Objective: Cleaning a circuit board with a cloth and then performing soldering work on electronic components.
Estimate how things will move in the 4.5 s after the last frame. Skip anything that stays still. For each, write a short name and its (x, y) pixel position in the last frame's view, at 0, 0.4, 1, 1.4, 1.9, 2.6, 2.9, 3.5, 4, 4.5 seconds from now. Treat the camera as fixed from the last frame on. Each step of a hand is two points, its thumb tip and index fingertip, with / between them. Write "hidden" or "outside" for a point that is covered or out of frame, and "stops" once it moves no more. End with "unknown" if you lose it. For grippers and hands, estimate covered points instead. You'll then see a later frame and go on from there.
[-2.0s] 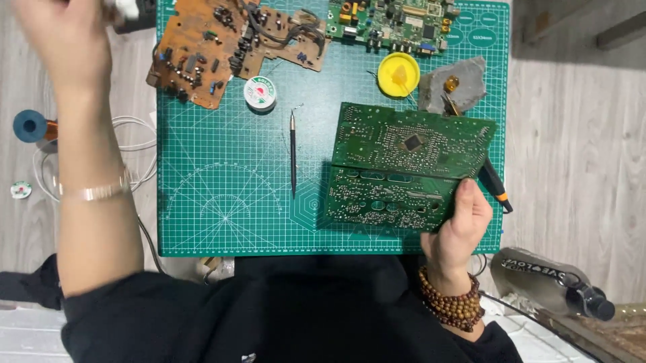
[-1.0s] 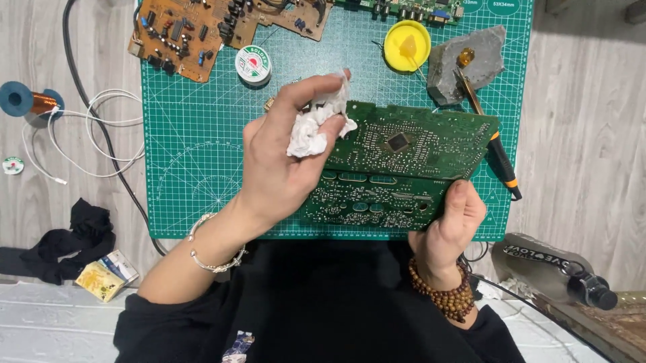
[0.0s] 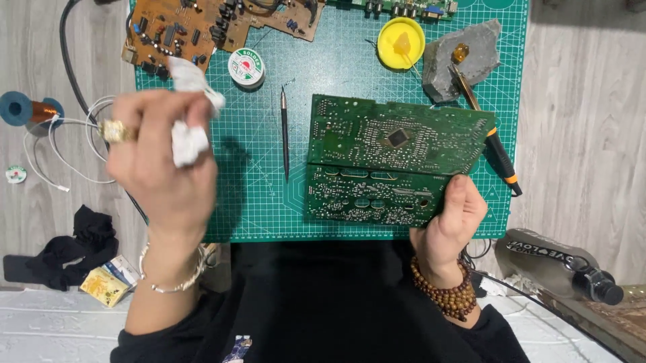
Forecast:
green and orange circuit board: (392, 166) (376, 168) (368, 183) (364, 186) stops
crumpled white cloth: (192, 116) (227, 126) (208, 128) (217, 124) (260, 155) (355, 184) (418, 148) (462, 172) (314, 198) (312, 124)
black and orange soldering iron: (491, 133) (491, 133) (491, 133) (479, 130) (462, 167) (486, 99) (477, 122) (481, 124) (465, 149) (424, 161)
left hand: (213, 101)/(209, 94) (240, 120)/(247, 100) (253, 148)/(238, 130) (231, 145)/(221, 125) (247, 162)/(258, 147) (391, 189)/(391, 155) (470, 152)/(467, 141) (495, 146)/(504, 140) (317, 197)/(329, 184) (313, 135)/(314, 117)
right hand: (460, 179)/(438, 198) (436, 171)/(422, 188) (433, 178)/(437, 193) (477, 153)/(501, 133) (480, 175)/(477, 154) (483, 116)/(503, 99) (464, 134)/(499, 106) (504, 206)/(546, 105) (507, 155)/(486, 140) (458, 157)/(446, 161)

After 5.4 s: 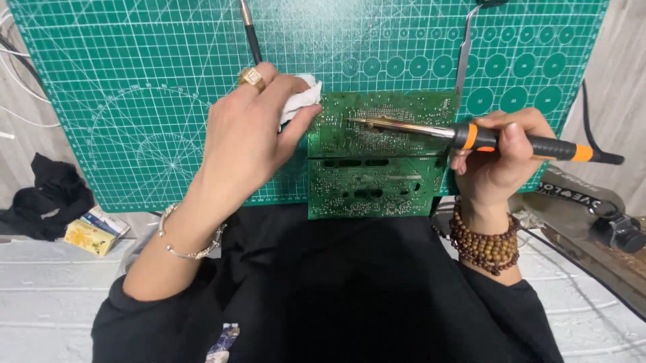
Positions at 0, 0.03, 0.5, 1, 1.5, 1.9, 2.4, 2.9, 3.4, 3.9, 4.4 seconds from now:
green and orange circuit board: (378, 155) (378, 155) (346, 177) (348, 145) (382, 158) stops
crumpled white cloth: (302, 99) (302, 102) (281, 109) (254, 106) (265, 73) (319, 120) (295, 124) (308, 118) (312, 105) (309, 115) (312, 114)
black and orange soldering iron: (467, 136) (470, 136) (494, 133) (528, 93) (513, 104) (498, 142) (482, 106) (486, 141) (486, 127) (489, 145) (480, 141)
left hand: (313, 110)/(301, 88) (313, 111)/(301, 91) (300, 117)/(292, 97) (267, 90)/(269, 80) (288, 93)/(277, 61) (326, 131)/(325, 104) (310, 134)/(297, 104) (300, 140)/(303, 123) (313, 130)/(316, 104) (302, 133)/(309, 109) (306, 128)/(317, 107)
right hand: (511, 129)/(491, 135) (512, 128)/(493, 135) (553, 116)/(511, 116) (581, 77)/(550, 87) (552, 110)/(540, 111) (541, 133)/(522, 134) (522, 89)/(503, 94) (528, 130)/(513, 128) (530, 119)/(516, 122) (528, 130)/(515, 131) (523, 128)/(513, 129)

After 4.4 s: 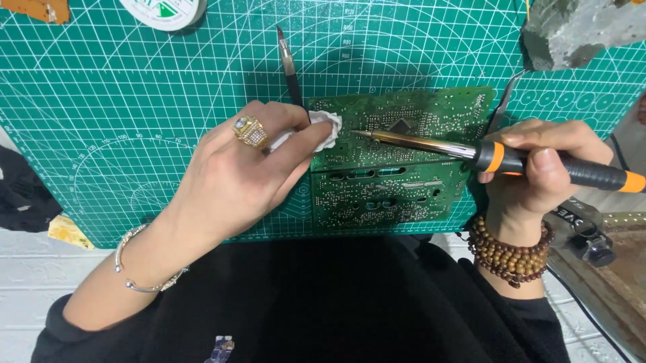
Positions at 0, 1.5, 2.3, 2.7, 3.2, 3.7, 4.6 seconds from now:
crumpled white cloth: (321, 128) (323, 133) (337, 128) (333, 140) (317, 145) (320, 136) (323, 137)
black and orange soldering iron: (493, 157) (494, 148) (547, 159) (546, 156) (533, 158) (482, 164) (482, 158)
left hand: (314, 140)/(328, 122) (318, 145)/(330, 126) (341, 171)/(338, 128) (349, 181)/(338, 123) (322, 161)/(327, 147) (311, 152)/(319, 136) (316, 152)/(324, 135)
right hand: (540, 153)/(528, 149) (544, 144)/(531, 144) (600, 159)/(575, 158) (596, 155)/(576, 157) (585, 154)/(567, 156) (530, 159)/(518, 161) (530, 152)/(518, 155)

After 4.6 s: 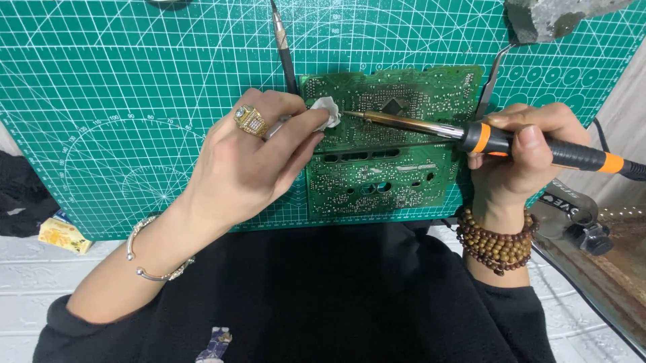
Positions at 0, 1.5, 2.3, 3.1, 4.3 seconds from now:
crumpled white cloth: (323, 113) (302, 112) (314, 101) stops
black and orange soldering iron: (479, 138) (530, 139) (482, 136) stops
left hand: (316, 129)/(324, 109) (312, 128)/(309, 120) (310, 127)/(318, 105) (309, 124)/(318, 107) (311, 124)/(323, 106)
right hand: (527, 128)/(515, 134) (581, 130)/(563, 134) (529, 128)/(512, 135) stops

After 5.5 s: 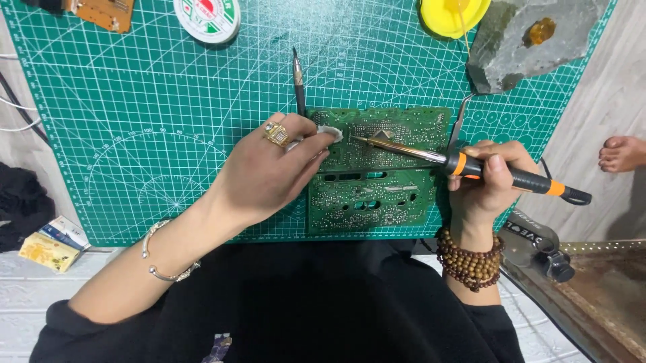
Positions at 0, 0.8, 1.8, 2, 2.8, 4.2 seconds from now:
crumpled white cloth: (328, 134) (342, 139) (316, 138) (310, 131) (317, 129) (345, 123)
black and orange soldering iron: (458, 163) (496, 162) (497, 160) (487, 165) (453, 159) (477, 158)
left hand: (321, 150)/(334, 133) (331, 153)/(343, 136) (319, 152)/(318, 145) (309, 144)/(317, 135) (313, 137)/(321, 125) (336, 132)/(352, 119)
right hand: (494, 158)/(481, 161) (533, 160)/(522, 164) (539, 153)/(516, 156) (528, 158)/(502, 160) (491, 149)/(483, 155) (517, 159)/(499, 158)

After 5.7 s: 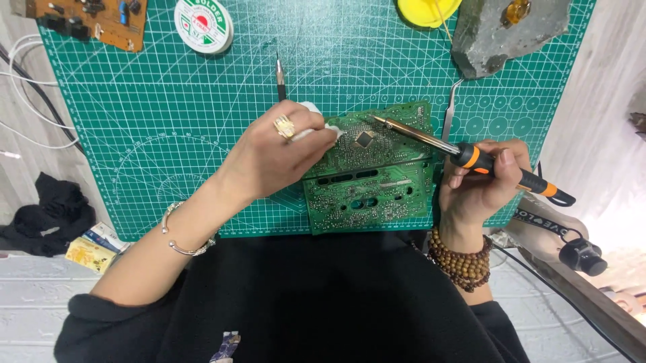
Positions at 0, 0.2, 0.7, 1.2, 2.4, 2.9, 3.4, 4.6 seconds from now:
green and orange circuit board: (367, 168) (367, 168) (367, 168) (361, 176) (375, 182) (358, 127) stops
crumpled white cloth: (325, 125) (322, 124) (314, 107) (282, 141) (281, 197) (282, 180) (283, 162) (298, 178)
black and orange soldering iron: (469, 156) (469, 156) (473, 158) (545, 149) (536, 180) (469, 189) (431, 189) (474, 180)
left hand: (329, 137)/(331, 133) (329, 134)/(329, 129) (311, 119)/(320, 108) (296, 145)/(289, 131) (296, 216)/(315, 210) (294, 195)/(294, 182) (284, 183)/(287, 170) (312, 191)/(308, 184)
right hand: (509, 155)/(493, 157) (509, 152)/(491, 154) (517, 152)/(489, 153) (601, 146)/(562, 141) (570, 173)/(546, 178) (502, 180)/(487, 181) (461, 184)/(451, 180) (506, 175)/(491, 175)

